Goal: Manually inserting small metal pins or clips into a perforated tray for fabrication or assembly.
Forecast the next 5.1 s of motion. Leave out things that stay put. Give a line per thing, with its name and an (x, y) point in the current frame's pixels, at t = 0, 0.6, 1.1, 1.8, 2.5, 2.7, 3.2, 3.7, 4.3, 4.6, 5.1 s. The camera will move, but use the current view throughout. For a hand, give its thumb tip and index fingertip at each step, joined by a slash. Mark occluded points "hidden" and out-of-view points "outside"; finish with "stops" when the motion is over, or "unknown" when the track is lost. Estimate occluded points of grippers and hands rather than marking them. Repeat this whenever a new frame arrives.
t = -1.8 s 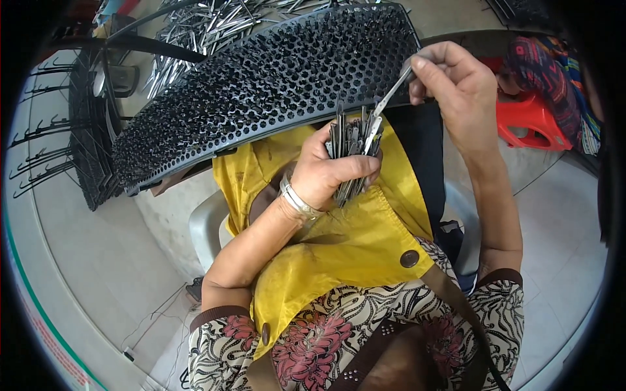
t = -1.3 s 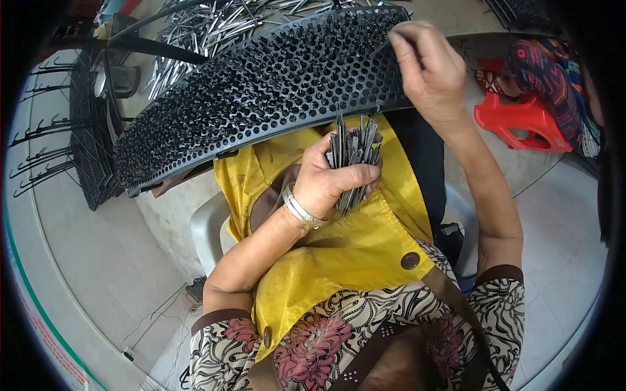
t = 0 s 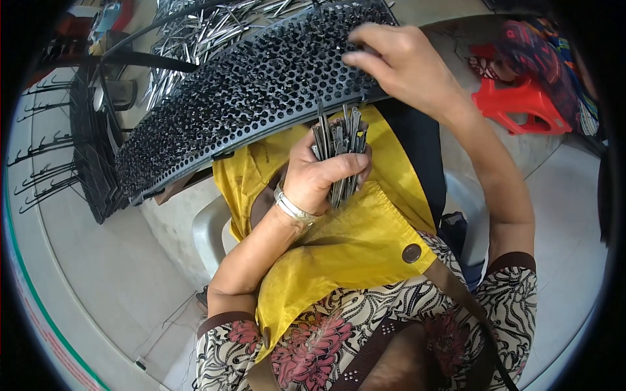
bundle of metal pins: (340, 152) (341, 152) (339, 153) (338, 156) (336, 151) (337, 151) (337, 153) (341, 157) (340, 156) (351, 147) (348, 138)
flat metal pin: hidden (367, 95) (340, 47) hidden hidden hidden hidden hidden hidden hidden hidden
flat metal pin: hidden hidden hidden hidden (376, 58) (364, 41) hidden hidden hidden hidden hidden
flat metal pin: hidden hidden hidden hidden (342, 114) (345, 116) (347, 115) (358, 55) hidden hidden hidden
flat metal pin: hidden hidden hidden hidden hidden hidden hidden (347, 127) (347, 126) (372, 112) (387, 47)
left hand: (363, 162)/(358, 133) (364, 159)/(356, 131) (364, 159)/(354, 128) (363, 159)/(355, 130) (360, 153)/(352, 126) (360, 156)/(354, 127) (360, 158)/(355, 128) (362, 162)/(358, 131) (363, 162)/(360, 131) (373, 159)/(377, 126) (373, 143)/(371, 111)
right hand: (351, 63)/(354, 50) (383, 74)/(383, 71) (350, 47)/(343, 38) (350, 99)/(356, 94) (390, 41)/(391, 33) (382, 31)/(385, 21) (351, 71)/(349, 61) (372, 38)/(373, 30) (350, 85)/(346, 74) (378, 89)/(377, 81) (403, 26)/(404, 21)

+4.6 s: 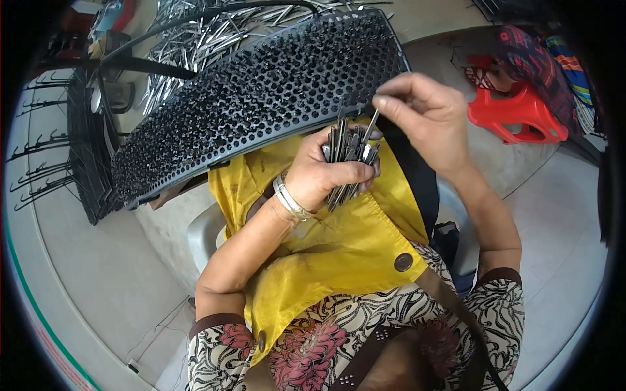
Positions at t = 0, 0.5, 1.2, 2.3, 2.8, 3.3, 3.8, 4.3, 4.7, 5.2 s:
bundle of metal pins: (349, 160) (347, 151) (337, 149) (340, 156) (336, 153) (341, 153) (345, 156) (356, 162) (359, 168) (363, 174)
flat metal pin: (372, 126) (390, 59) (391, 63) (352, 45) hidden hidden hidden hidden hidden hidden
flat metal pin: hidden (382, 74) (377, 114) (380, 123) (375, 118) (380, 60) (340, 47) hidden hidden hidden
flat metal pin: hidden hidden hidden hidden hidden hidden hidden (344, 131) (354, 125) (363, 128)
left hand: (371, 173)/(376, 139) (372, 157)/(371, 124) (363, 140)/(350, 122) (365, 149)/(354, 131) (361, 145)/(349, 127) (366, 143)/(355, 125) (372, 151)/(362, 132) (382, 165)/(379, 139) (383, 175)/(383, 147) (387, 185)/(394, 156)
right hand: (379, 103)/(379, 95) (407, 38)/(408, 34) (409, 43)/(412, 37) (366, 47)/(361, 39) (371, 62)/(374, 54) (396, 43)/(396, 36) (360, 58)/(352, 48) (363, 49)/(374, 47) (362, 54)/(372, 53) (367, 107)/(365, 109)

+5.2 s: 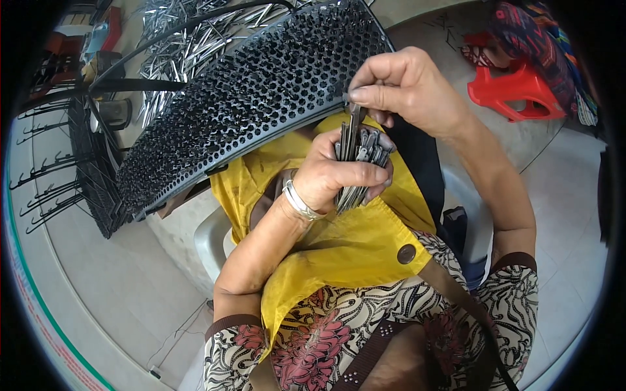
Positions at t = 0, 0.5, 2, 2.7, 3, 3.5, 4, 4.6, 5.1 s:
bundle of metal pins: (358, 166) (363, 145) (265, 170) (83, 118) (84, 116) (88, 105) (90, 90) (98, 72) (141, 177)
flat metal pin: (353, 119) (378, 80) (402, 66) (415, 92) (409, 96) hidden hidden hidden hidden
left hand: (383, 176)/(389, 145) (388, 154)/(387, 113) (283, 170)/(284, 133) (83, 103)/(84, 103) (86, 101)/(88, 101) (92, 91)/(95, 93) (100, 78)/(101, 78) (103, 62)/(104, 62) (133, 153)/(135, 155)
right hand: (354, 97)/(353, 99) (390, 53)/(386, 54) (408, 73)/(402, 60) (414, 99)/(410, 91) (413, 104)/(408, 96) (403, 108)/(402, 101) (398, 112)/(398, 106) (395, 116)/(395, 108) (404, 111)/(404, 104)

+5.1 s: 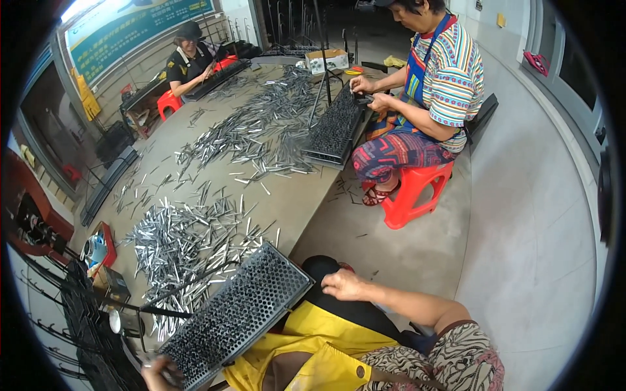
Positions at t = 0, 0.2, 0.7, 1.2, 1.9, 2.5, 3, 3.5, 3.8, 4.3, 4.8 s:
bundle of metal pins: (168, 371) (223, 376) (134, 335) (99, 298) (300, 308) (319, 352) (313, 351) (294, 330) stops
left hand: (160, 355)/(161, 357) (222, 363)/(223, 362) (136, 324)/(135, 324) (107, 291)/(102, 286) (318, 309)/(308, 299) (332, 348)/(324, 340) (324, 347)/(316, 339) (307, 325)/(300, 317) (305, 321)/(296, 315) (305, 323)/(298, 319) (308, 319)/(296, 313)
right hand: (324, 290)/(323, 286) (345, 243)/(343, 242) (341, 269)/(338, 269) (340, 276)/(338, 276) (332, 294)/(327, 290) (321, 336)/(319, 335) (320, 332)/(320, 332) (310, 288)/(307, 287) (300, 294)/(297, 291) (307, 274)/(304, 272) (304, 296)/(301, 294)

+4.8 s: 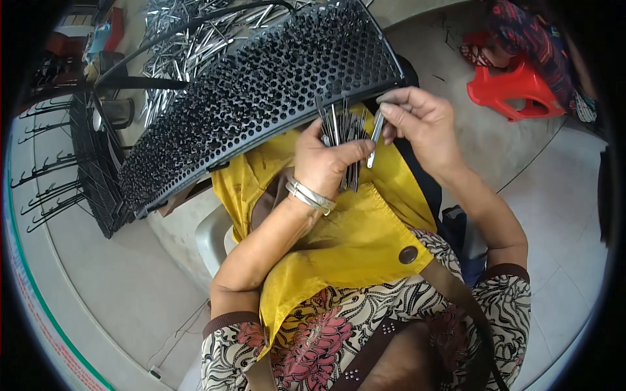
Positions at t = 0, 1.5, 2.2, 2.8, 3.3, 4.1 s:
flat metal pin: (373, 149) (368, 130) (352, 35) hidden hidden hidden
flat metal pin: hidden hidden hidden hidden (379, 65) (352, 38)
right hand: (384, 108)/(380, 102) (375, 88)/(369, 80) (365, 21)/(366, 13) (356, 48)/(354, 37) (394, 46)/(393, 38) (361, 41)/(358, 33)

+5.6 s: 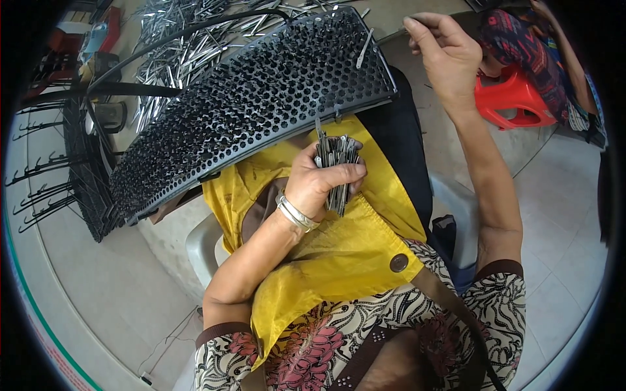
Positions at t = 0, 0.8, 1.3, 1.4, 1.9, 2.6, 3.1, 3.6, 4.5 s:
bundle of metal pins: (337, 171) (339, 174) (341, 177) (340, 177) (337, 175) (341, 173) (352, 184) (344, 181) (296, 117)
flat metal pin: (364, 49) (364, 49) (364, 45) (364, 42) (394, 36) (363, 41) hidden hidden hidden
flat metal pin: (319, 132) (321, 136) (324, 138) (324, 139) (318, 139) (322, 134) (341, 147) (349, 63) hidden
left hand: (363, 170)/(355, 151) (364, 172)/(356, 153) (365, 175)/(357, 158) (364, 176)/(356, 158) (360, 173)/(352, 156) (366, 169)/(357, 153) (375, 191)/(373, 165) (369, 188)/(368, 166) (314, 98)/(306, 77)
right hand: (409, 23)/(407, 18) (386, 53)/(382, 39) (375, 81)/(372, 67) (376, 81)/(374, 68) (409, 26)/(408, 21) (370, 41)/(370, 29) (340, 125)/(334, 117) (367, 47)/(366, 39) (350, 109)/(320, 118)

